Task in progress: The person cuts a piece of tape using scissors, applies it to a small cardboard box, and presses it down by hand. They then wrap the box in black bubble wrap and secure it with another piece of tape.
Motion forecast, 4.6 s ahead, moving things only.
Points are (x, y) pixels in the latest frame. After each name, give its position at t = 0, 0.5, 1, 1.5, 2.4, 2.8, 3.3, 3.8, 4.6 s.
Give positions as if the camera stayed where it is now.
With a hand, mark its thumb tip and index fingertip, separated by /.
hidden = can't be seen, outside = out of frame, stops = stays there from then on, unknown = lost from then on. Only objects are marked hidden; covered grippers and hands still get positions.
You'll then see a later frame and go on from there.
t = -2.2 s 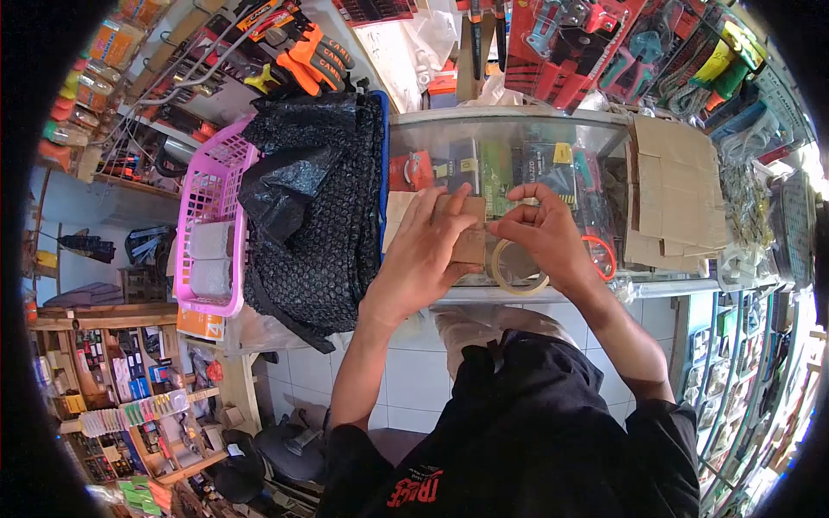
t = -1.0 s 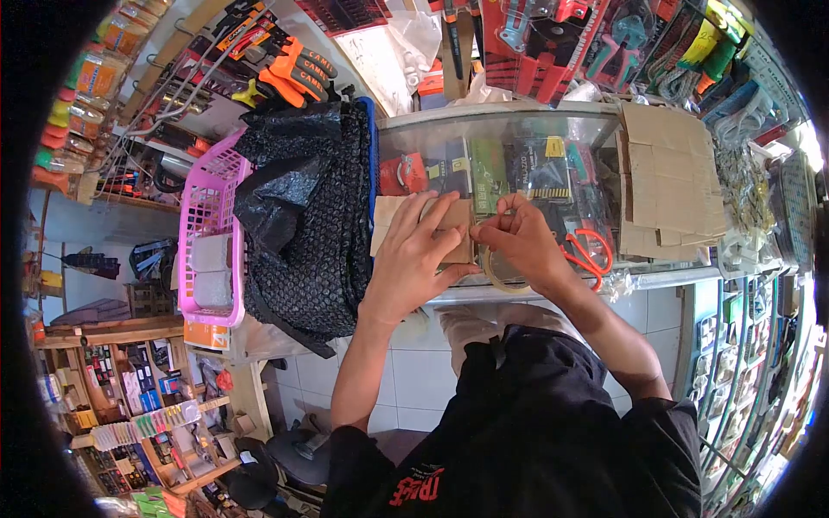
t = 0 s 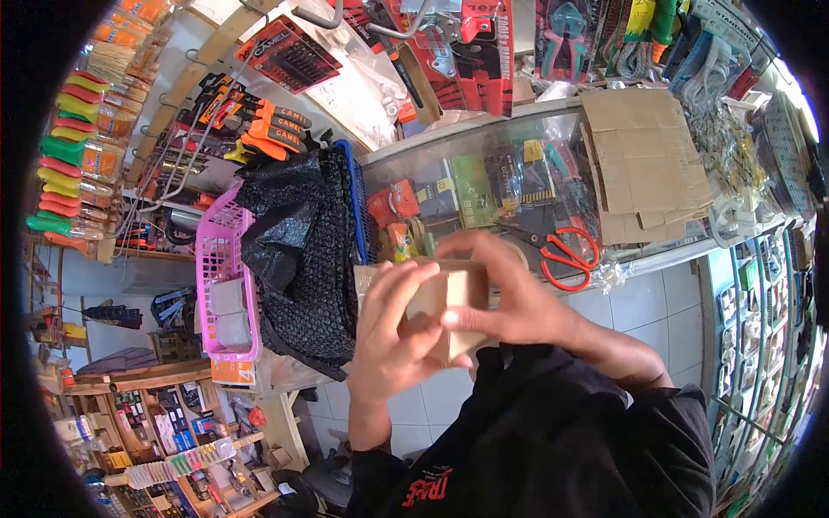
small cardboard box: (438, 308) (459, 341) (472, 350) (475, 358) (461, 355) (465, 358) (442, 310) (433, 226) (440, 224)
left hand: (472, 364)/(441, 317) (491, 408)/(457, 351) (495, 388)/(471, 371) (513, 419)/(447, 375) (519, 400)/(484, 388) (524, 404)/(464, 395) (376, 362)/(341, 289) (378, 275)/(375, 245) (448, 273)/(439, 247)
right hand: (445, 312)/(445, 253) (468, 356)/(457, 304) (484, 376)/(471, 311) (492, 377)/(483, 314) (494, 375)/(495, 322) (500, 383)/(493, 328) (549, 288)/(540, 224) (472, 272)/(472, 209) (487, 245)/(472, 185)

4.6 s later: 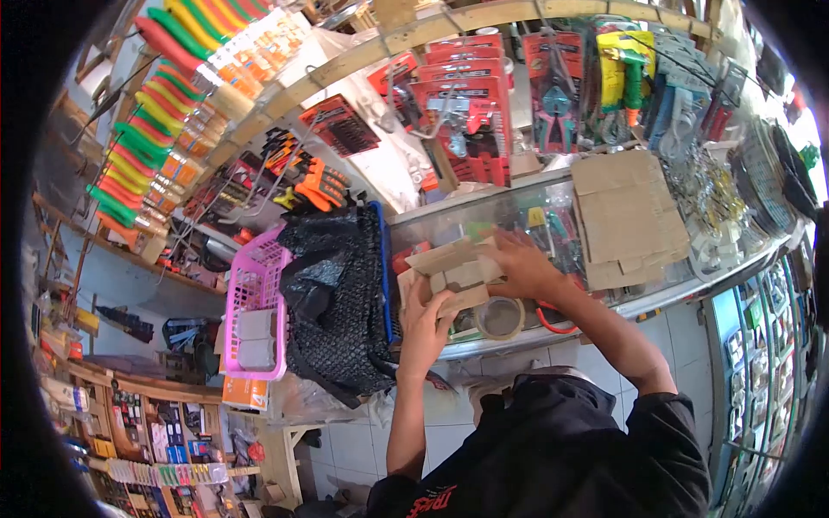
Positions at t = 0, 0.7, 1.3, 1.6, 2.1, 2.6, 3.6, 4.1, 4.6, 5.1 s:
brass part in clear packet: hidden hidden (729, 190) (750, 191) (539, 305) (463, 314) (473, 328) (467, 334) (451, 336) (453, 354)
left hand: (456, 314)/(450, 292) (468, 314)/(445, 288) (584, 389)/(590, 375) (584, 355)/(588, 339) (507, 316)/(511, 300) (431, 308)/(455, 313) (445, 310)/(438, 326) (429, 313)/(424, 337) (432, 313)/(440, 333) (436, 354)/(421, 360)
right hand: (490, 294)/(479, 243) (640, 249)/(637, 227) (725, 187)/(726, 182) (752, 200)/(754, 193) (571, 313)/(560, 310) (500, 321)/(493, 301) (498, 321)/(509, 343) (494, 337)/(496, 334) (472, 388)/(461, 345) (474, 325)/(484, 359)

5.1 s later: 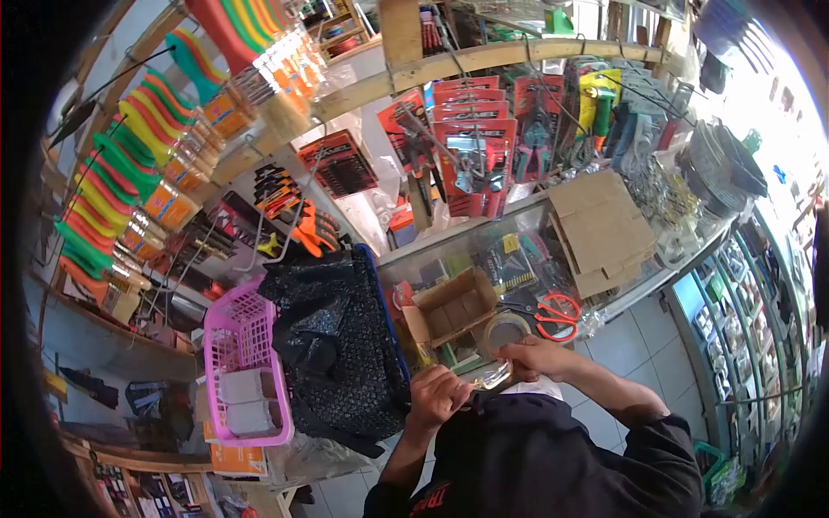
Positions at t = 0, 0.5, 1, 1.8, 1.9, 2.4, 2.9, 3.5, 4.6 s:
small cardboard box: (452, 308) (452, 308) (454, 309) (451, 307) (447, 310) (446, 308) (451, 310) (453, 304) (438, 298)
brass part in clear packet: (490, 377) (451, 313) (456, 310) (455, 317) (455, 317) hidden hidden hidden hidden
left hand: (474, 381)/(458, 390) (428, 327)/(422, 330) (433, 321)/(433, 320) (441, 315)/(431, 301) (431, 322)/(408, 301) (444, 328)/(421, 311) (443, 323)/(417, 302) (458, 328)/(450, 301) (456, 325)/(441, 296)
right hand: (495, 348)/(509, 377) (485, 313)/(490, 302) (488, 296)/(491, 283) (484, 314)/(483, 280) (485, 317)/(487, 269) (479, 322)/(477, 283) (477, 298)/(473, 272) (469, 321)/(468, 280) (521, 331)/(528, 317)

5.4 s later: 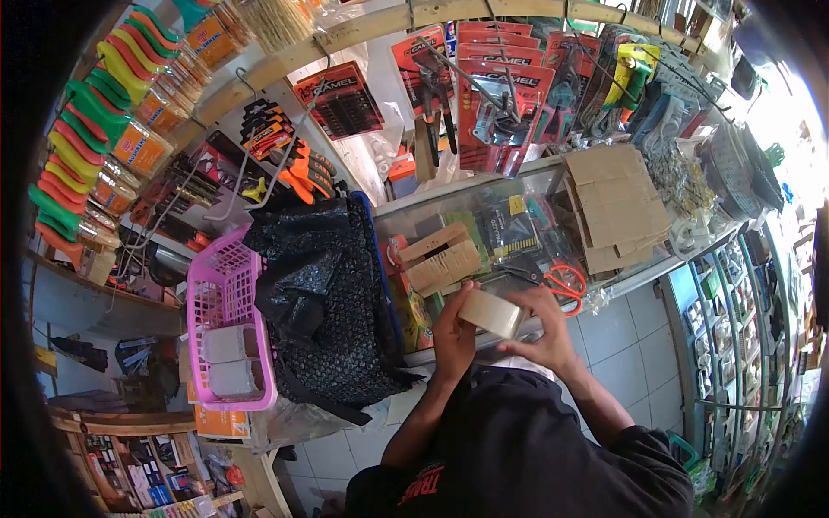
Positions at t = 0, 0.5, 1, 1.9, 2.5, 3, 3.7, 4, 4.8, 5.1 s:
roll of clear tape: (490, 313) (496, 328) (500, 331) (473, 357) (477, 358) (476, 357) (471, 317) (469, 299) (479, 311) (489, 325)
left hand: (475, 312)/(471, 284) (485, 331)/(488, 307) (495, 328)/(484, 320) (503, 404)/(476, 351) (506, 395)/(484, 356) (504, 395)/(479, 353) (475, 366)/(466, 330) (470, 347)/(474, 328) (458, 312)/(459, 303) (477, 297)/(470, 305)
right hand: (496, 347)/(513, 299) (486, 364)/(511, 341) (484, 376)/(517, 352) (530, 392)/(496, 376) (532, 384)/(499, 378) (524, 392)/(489, 366) (497, 364)/(483, 299) (493, 354)/(485, 291) (489, 322)/(487, 281) (502, 340)/(508, 276)

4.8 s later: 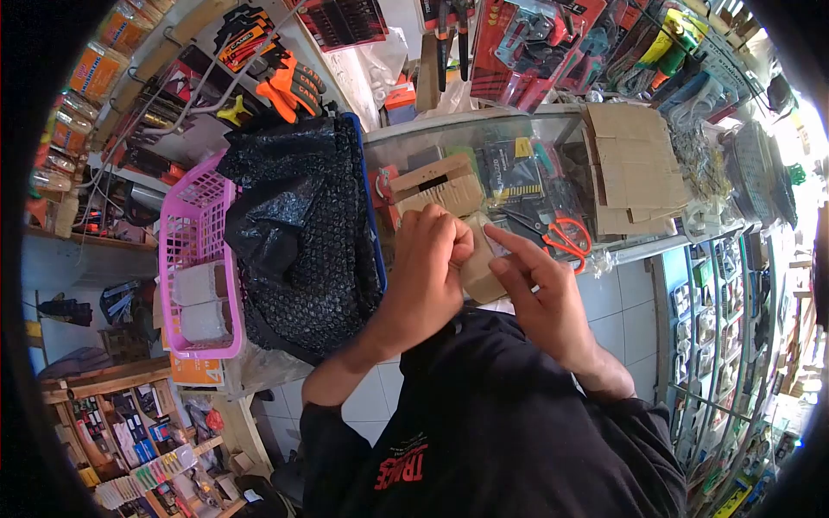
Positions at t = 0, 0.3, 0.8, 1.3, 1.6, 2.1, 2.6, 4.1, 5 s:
roll of clear tape: (484, 259) (501, 278) (511, 293) (506, 277) (497, 272) (484, 244) (492, 245) (486, 262) (487, 266)
left hand: (456, 256)/(459, 246) (484, 242)/(473, 250) (512, 250)/(489, 238) (506, 211)/(486, 195) (496, 201)/(475, 193) (491, 217)/(480, 208) (495, 219)/(487, 209) (483, 236)/(476, 227) (481, 243)/(476, 234)
right hand: (493, 273)/(495, 223) (508, 298)/(523, 221) (503, 309)/(529, 260) (500, 275)/(540, 226) (490, 288)/(526, 228) (489, 267)/(513, 225) (564, 250)/(561, 227) (552, 273)/(549, 224) (540, 263)/(544, 222)

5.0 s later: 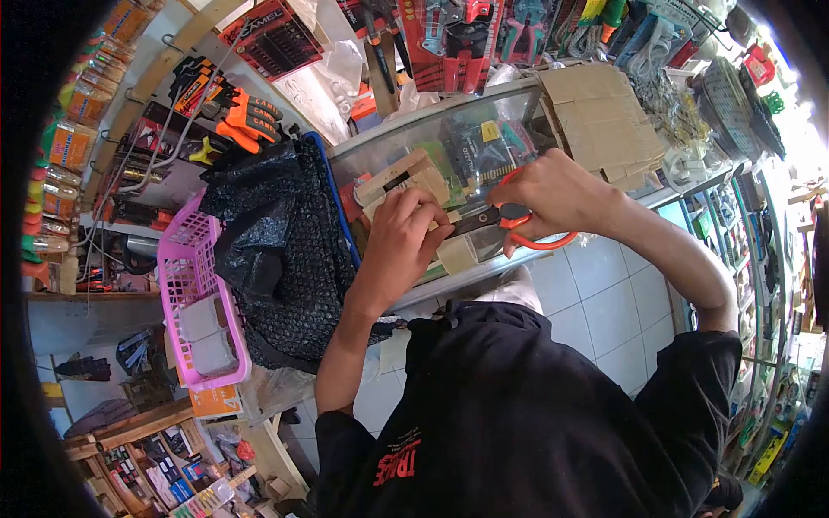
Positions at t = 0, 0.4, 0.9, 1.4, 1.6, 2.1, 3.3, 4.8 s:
piece of clear tape: hidden hidden hidden hidden hidden (421, 214) (453, 248) (489, 242)
left hand: (446, 231)/(439, 223) (450, 234)/(442, 225) (451, 234)/(442, 227) (451, 234)/(443, 228) (450, 232)/(441, 225) (421, 240)/(415, 212) (460, 278)/(464, 246) (465, 269)/(442, 240)
right hand: (510, 240)/(507, 198) (506, 263)/(491, 190) (507, 261)/(494, 188) (503, 265)/(491, 200) (509, 256)/(505, 202) (518, 250)/(522, 196) (524, 225)/(518, 195) (491, 238)/(506, 232)

